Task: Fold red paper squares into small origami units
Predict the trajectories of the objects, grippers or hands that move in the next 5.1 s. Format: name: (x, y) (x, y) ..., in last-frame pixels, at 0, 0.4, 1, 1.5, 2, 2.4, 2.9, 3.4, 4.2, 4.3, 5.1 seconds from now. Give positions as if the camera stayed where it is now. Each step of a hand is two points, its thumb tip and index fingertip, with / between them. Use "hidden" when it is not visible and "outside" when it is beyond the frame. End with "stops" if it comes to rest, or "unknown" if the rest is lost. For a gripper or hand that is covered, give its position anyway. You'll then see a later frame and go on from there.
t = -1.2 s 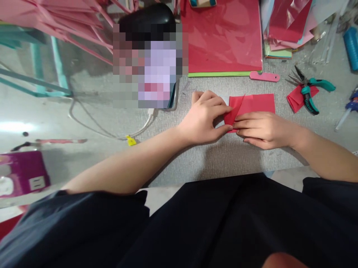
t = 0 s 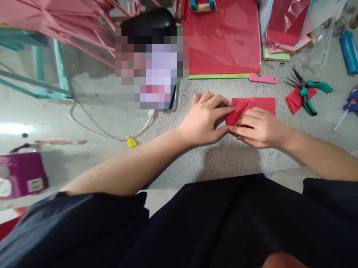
folded red paper sheet: (249, 110) (250, 110) (250, 111) (250, 111) (248, 112) (246, 112) (248, 113) (252, 122) (248, 119) (249, 120) (244, 118)
left hand: (230, 125)/(235, 113) (232, 126)/(235, 113) (232, 128)/(236, 108) (232, 126)/(229, 112) (230, 127)/(218, 123) (230, 127)/(218, 123) (230, 125)/(222, 119) (232, 123)/(230, 116) (233, 132)/(242, 128) (233, 133)/(242, 130) (236, 143)/(242, 127)
right hand: (237, 135)/(228, 130) (235, 134)/(228, 128) (232, 133)/(230, 124) (232, 133)/(229, 123) (231, 139)/(226, 117) (229, 134)/(229, 102) (236, 110)/(238, 93) (248, 114)/(254, 117) (245, 131)/(242, 140) (246, 131)/(242, 138) (238, 133)/(240, 136)

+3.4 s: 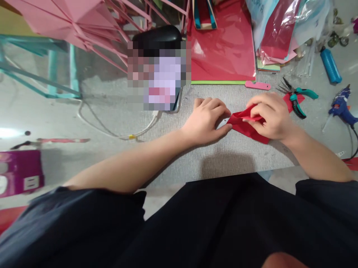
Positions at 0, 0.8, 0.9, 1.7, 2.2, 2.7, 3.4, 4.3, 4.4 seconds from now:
folded red paper sheet: (248, 123) (244, 120) (245, 120) (241, 119) (242, 120) (245, 120) (244, 123) (245, 128) (244, 128)
left hand: (230, 124)/(228, 118) (230, 132)/(239, 128) (231, 133)/(239, 130) (233, 142)/(239, 128) (230, 136)/(236, 127) (229, 133)/(239, 133) (224, 129)/(220, 125) (225, 133)/(232, 131) (226, 132)/(233, 131)
right hand: (244, 115)/(249, 119) (242, 129)/(239, 139) (243, 130)/(239, 137) (236, 133)/(237, 136) (238, 129)/(235, 133) (245, 126)/(237, 128) (249, 125)/(240, 129) (245, 123)/(240, 125) (244, 122)/(241, 126)

